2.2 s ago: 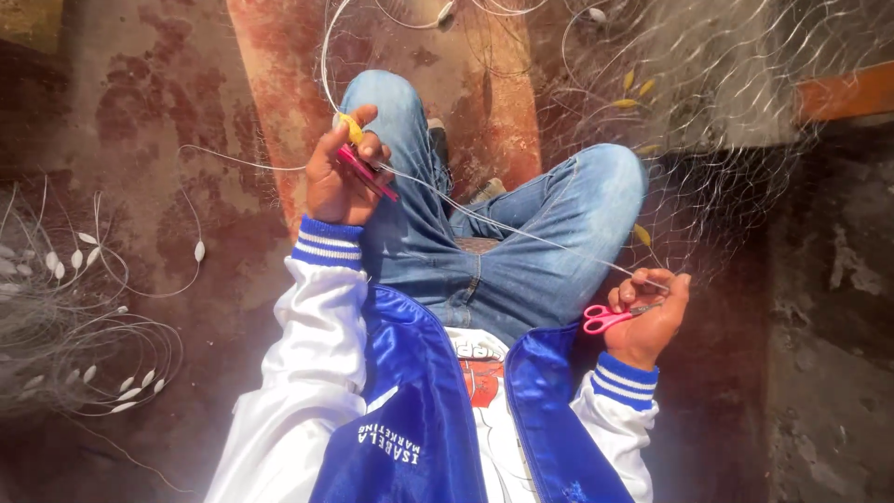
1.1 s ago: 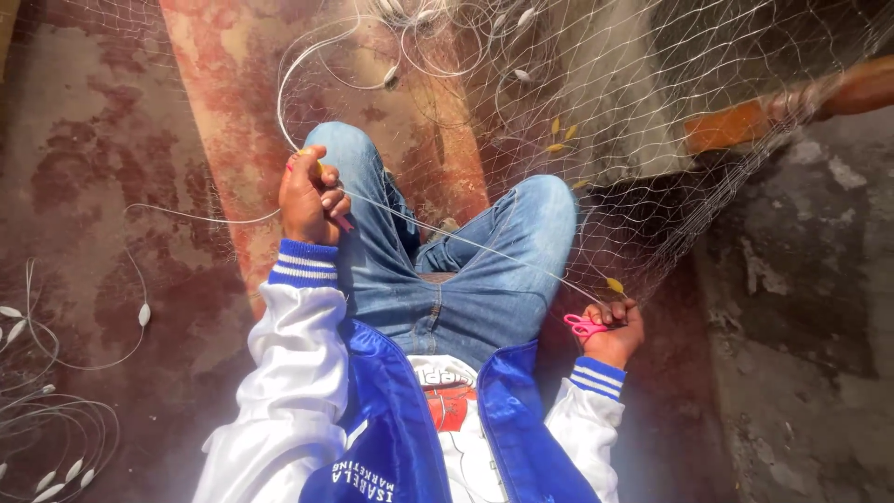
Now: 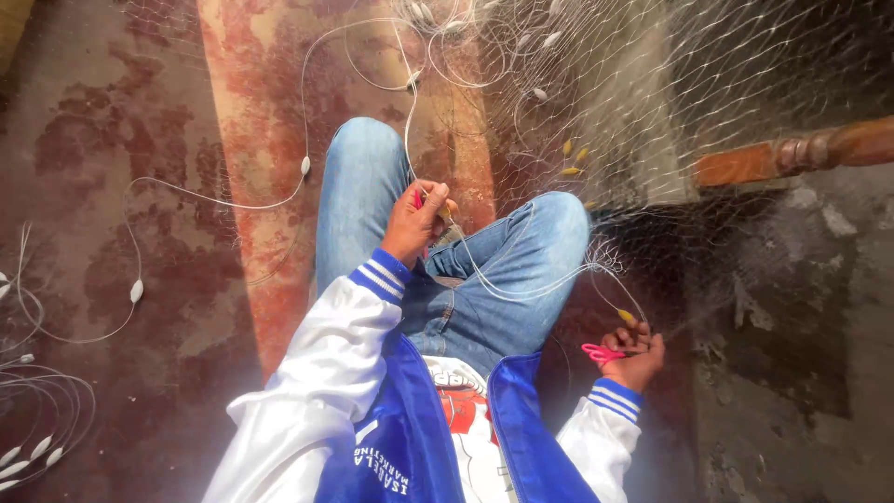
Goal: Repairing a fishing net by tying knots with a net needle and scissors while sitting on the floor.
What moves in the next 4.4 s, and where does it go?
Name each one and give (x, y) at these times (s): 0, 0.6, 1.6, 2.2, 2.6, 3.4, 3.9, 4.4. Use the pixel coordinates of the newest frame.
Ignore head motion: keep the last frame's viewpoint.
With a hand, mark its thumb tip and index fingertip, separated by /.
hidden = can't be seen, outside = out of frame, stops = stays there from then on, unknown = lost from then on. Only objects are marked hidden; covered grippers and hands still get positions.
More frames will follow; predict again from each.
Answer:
pink-handled scissors: (606, 354) (535, 347) (557, 379) (574, 351) (575, 352) (566, 385) hidden hidden
pink net needle: (420, 204) (502, 259) (452, 174) (308, 182) (305, 182) (451, 203) (553, 218) (781, 42)
fishing net with float line: (629, 154) (615, 148) (664, 111) (662, 98) (666, 103) (673, 61) (721, 27) outside
left hand: (446, 184)/(444, 194) (533, 280)/(528, 271) (456, 138)/(482, 137) (288, 139)/(296, 144) (282, 135)/(291, 141) (362, 93)/(366, 99) (570, 168)/(563, 216) outside
right hand: (659, 332)/(645, 328) (537, 284)/(537, 266) (560, 326)/(552, 327) (615, 318)/(612, 319) (618, 324)/(617, 323) (602, 335)/(598, 331) (594, 398)/(587, 397) (575, 399)/(576, 381)

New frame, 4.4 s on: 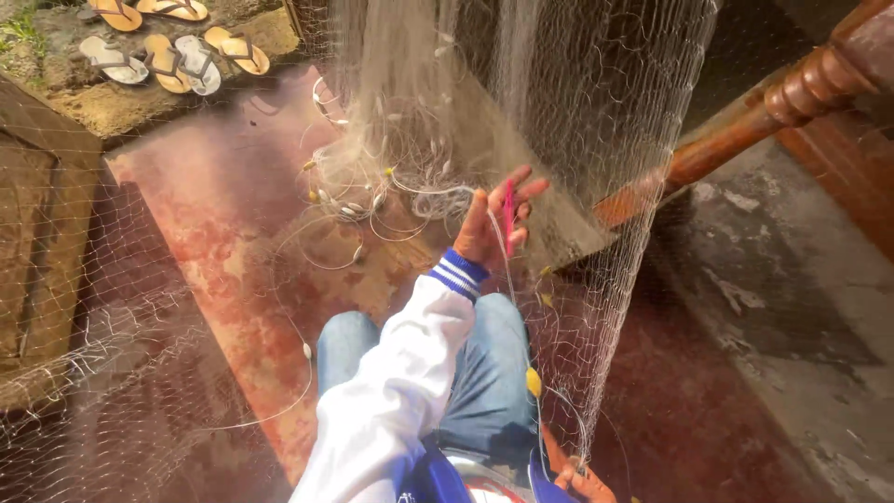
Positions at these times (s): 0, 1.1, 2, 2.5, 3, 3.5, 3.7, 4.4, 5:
pink-handled scissors: hidden (571, 482) hidden hidden (584, 417) (631, 455) (639, 471) (615, 457) (510, 492)
pink net needle: (508, 214) (385, 208) (314, 252) (301, 311) (289, 365) (330, 401) (341, 423) (375, 430) (458, 434)
fishing net with float line: (510, 154) (490, 162) (460, 178) (431, 186) (449, 207) (507, 284) (528, 329) (520, 339) (478, 332)
left hand: (477, 194)/(525, 174) (392, 188)/(410, 184) (310, 221)/(318, 217) (234, 293)/(238, 288) (264, 326)/(266, 331) (348, 393)/(344, 400) (357, 418)/(354, 423) (380, 403)/(379, 408) (477, 438)/(471, 436)
right hand: (575, 481)/(570, 462) (556, 428)/(551, 429) (478, 413)/(472, 418) (447, 417)/(445, 423) (581, 357)/(576, 355) (654, 408)/(651, 407) (668, 427)/(666, 429) (648, 411)/(630, 404) (510, 434)/(495, 430)

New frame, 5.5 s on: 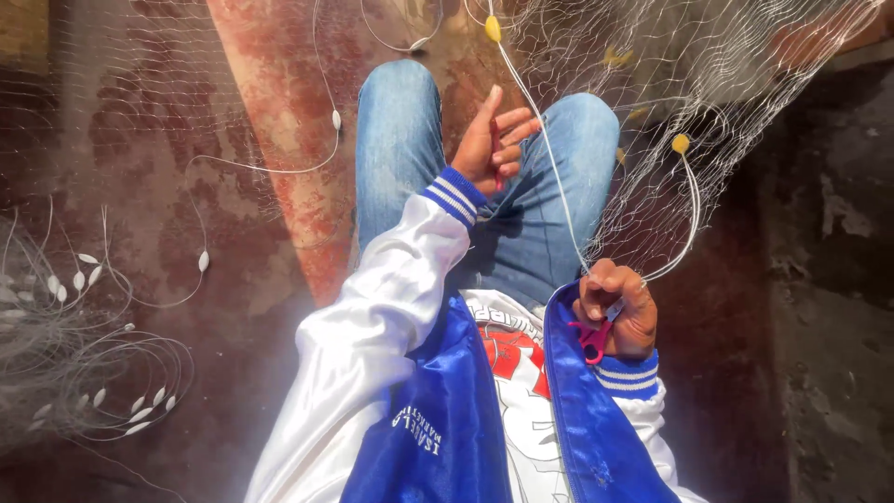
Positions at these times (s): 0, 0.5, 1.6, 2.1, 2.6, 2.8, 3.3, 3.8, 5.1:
pink-handled scissors: (598, 333) (630, 304) (591, 311) (655, 299) (563, 305) (592, 297) (672, 291) (681, 284) (713, 305)
pink net needle: (496, 154) (371, 158) (52, 50) (148, 152) (74, 178) (45, 188) (272, 164) (318, 162) (345, 177)
fishing net with float line: (636, 98) (651, 126) (636, 94) (650, 91) (537, 84) (556, 64) (656, 82) (647, 94) (683, 16)
left hand: (496, 88)/(535, 114) (346, 96)/(365, 93) outside/(23, 35) (114, 106)/(126, 116) unknown
right hand: (632, 280)/(609, 288) (689, 250)/(680, 250) (636, 237)/(607, 240) (724, 240)/(704, 242) (593, 235)/(566, 244) (633, 224)/(604, 226) (751, 258)/(725, 257) (753, 252)/(736, 254) (798, 282)/(780, 273)

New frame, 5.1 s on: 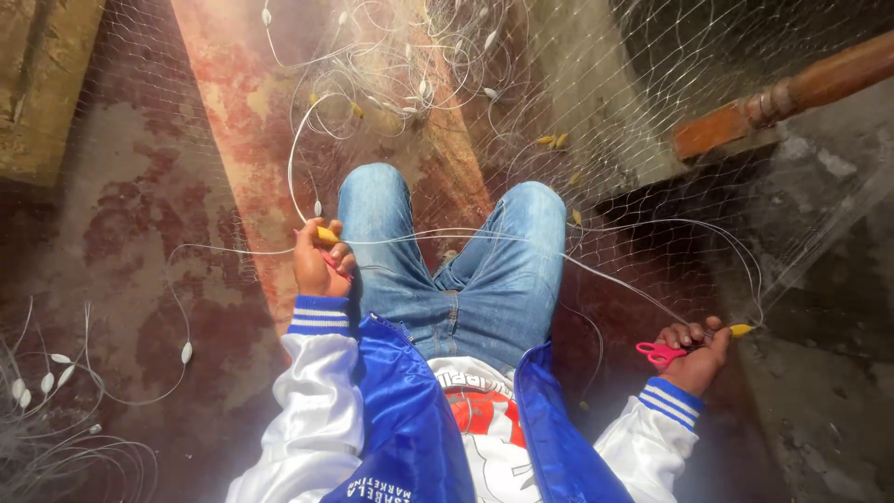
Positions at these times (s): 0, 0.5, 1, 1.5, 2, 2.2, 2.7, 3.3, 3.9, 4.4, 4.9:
pink-handled scissors: (665, 352) (651, 343) (629, 338) (507, 319) (497, 326) (542, 318) (561, 347) (570, 333) (536, 338) (518, 350) (523, 376)
pink net needle: (330, 258) (402, 239) (409, 235) (414, 262) (394, 297) (376, 272) (403, 265) (397, 260) (382, 243) (452, 279) (511, 197)
fishing net with float line: (587, 126) (553, 123) (549, 115) (502, 115) (485, 113) (504, 117) (567, 145) (571, 167) (556, 165) (565, 160) (585, 162)
left hand: (314, 217)/(324, 218) (418, 226)/(426, 229) (418, 224)/(431, 238) (426, 254)/(434, 276) (411, 296)/(419, 315) (392, 269)/(407, 283) (393, 226)/(412, 220) (380, 223)/(401, 210) (365, 214)/(378, 191) (443, 233)/(479, 248) (519, 159)/(556, 154)
right hand: (729, 324)/(712, 318) (716, 312)/(701, 307) (688, 301)/(668, 289) (523, 244)/(489, 255) (523, 249)/(479, 253) (608, 277)/(596, 272) (631, 330)/(620, 334) (644, 307)/(638, 299) (592, 302)/(586, 289) (565, 314)/(557, 306) (580, 338)/(566, 337)

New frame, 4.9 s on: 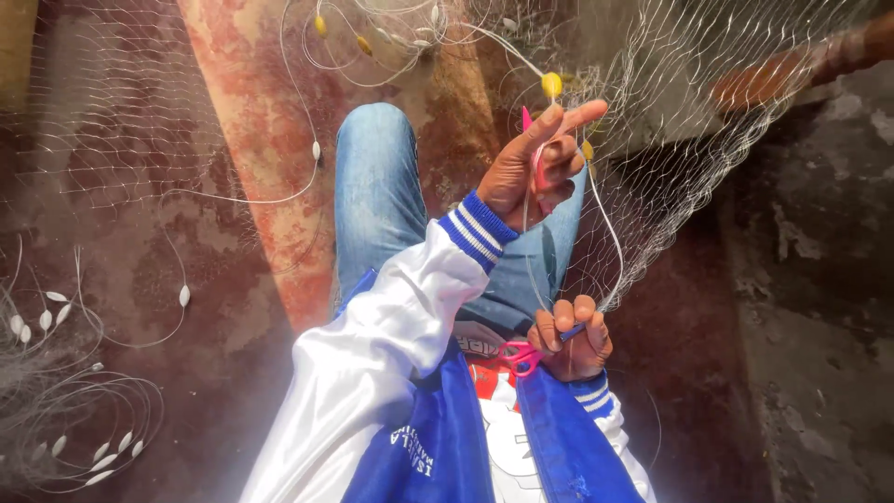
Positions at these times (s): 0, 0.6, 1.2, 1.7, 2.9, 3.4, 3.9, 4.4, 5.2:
pink-handled scissors: (531, 354) (547, 350) (528, 350) (519, 346) (529, 337) (548, 324) (551, 337) (545, 332) (541, 325)
pink net needle: (535, 156) (506, 223) (445, 206) (451, 219) (443, 253) (432, 314) (430, 311) (436, 308) (436, 305)
fishing net with float line: (629, 119) (616, 122) (574, 115) (562, 116) (498, 138) (504, 167) (510, 166) (513, 164) (514, 161)
left hand: (550, 110)/(592, 106) (525, 186)/(553, 198) (468, 182)/(480, 184) (436, 170)/(453, 181) (435, 210)/(455, 237) (409, 278)/(443, 291) (416, 273)/(463, 306) (429, 271)/(454, 300) (430, 264)/(453, 298)
right hand: (596, 317)/(582, 317) (613, 308)/(601, 303) (587, 297)/(573, 294) (564, 289)/(552, 288) (533, 342)/(506, 317) (552, 320)/(544, 297) (530, 330)/(527, 331) (526, 324)/(525, 315) (526, 312)/(527, 305)

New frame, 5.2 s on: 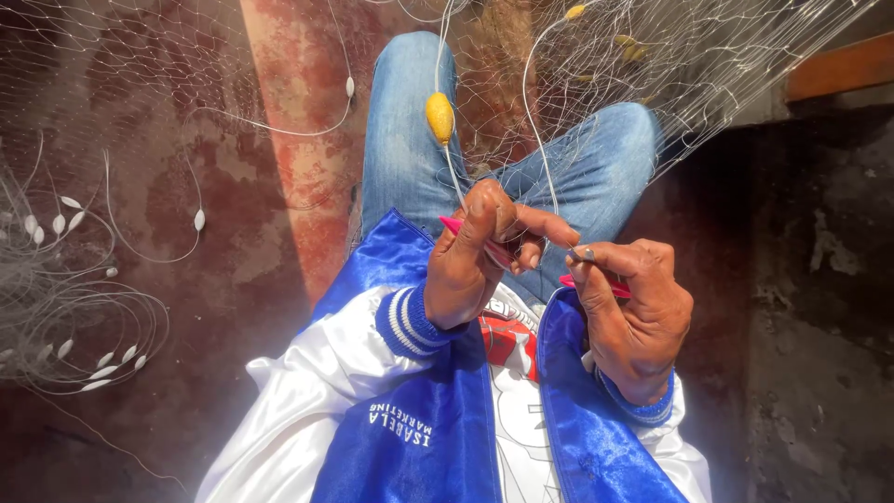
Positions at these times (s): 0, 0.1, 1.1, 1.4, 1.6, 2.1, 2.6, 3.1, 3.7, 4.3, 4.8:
pink-handled scissors: (594, 279) (593, 283) (592, 283) (597, 282) (602, 276) (583, 276) (590, 274) hidden hidden (548, 272) (542, 263)
pink net needle: (482, 242) (481, 241) (471, 243) (470, 236) (479, 240) (474, 234) (474, 233) (459, 209) (485, 221) (502, 225) hidden
fishing net with float line: (601, 84) (600, 83) (599, 83) (599, 81) (598, 82) (602, 81) (600, 82) (562, 84) (577, 94) (583, 90) (573, 72)
left hand: (483, 195)/(500, 238) (484, 195)/(499, 237) (491, 208)/(511, 240) (490, 198)/(509, 230) (487, 193)/(510, 223) (490, 192)/(506, 228) (491, 190)/(506, 228) (445, 158)/(467, 191) (476, 162)/(494, 197) (487, 170)/(507, 207) (493, 185)/(484, 170)
right hand: (579, 264)/(581, 256) (578, 263)/(581, 255) (577, 266)/(578, 251) (584, 261)/(584, 251) (584, 258)/(588, 250) (565, 262)/(566, 251) (579, 259)/(570, 249) (526, 263)/(527, 250) (500, 250)/(503, 226) (518, 272)/(543, 246) (576, 284)/(565, 273)

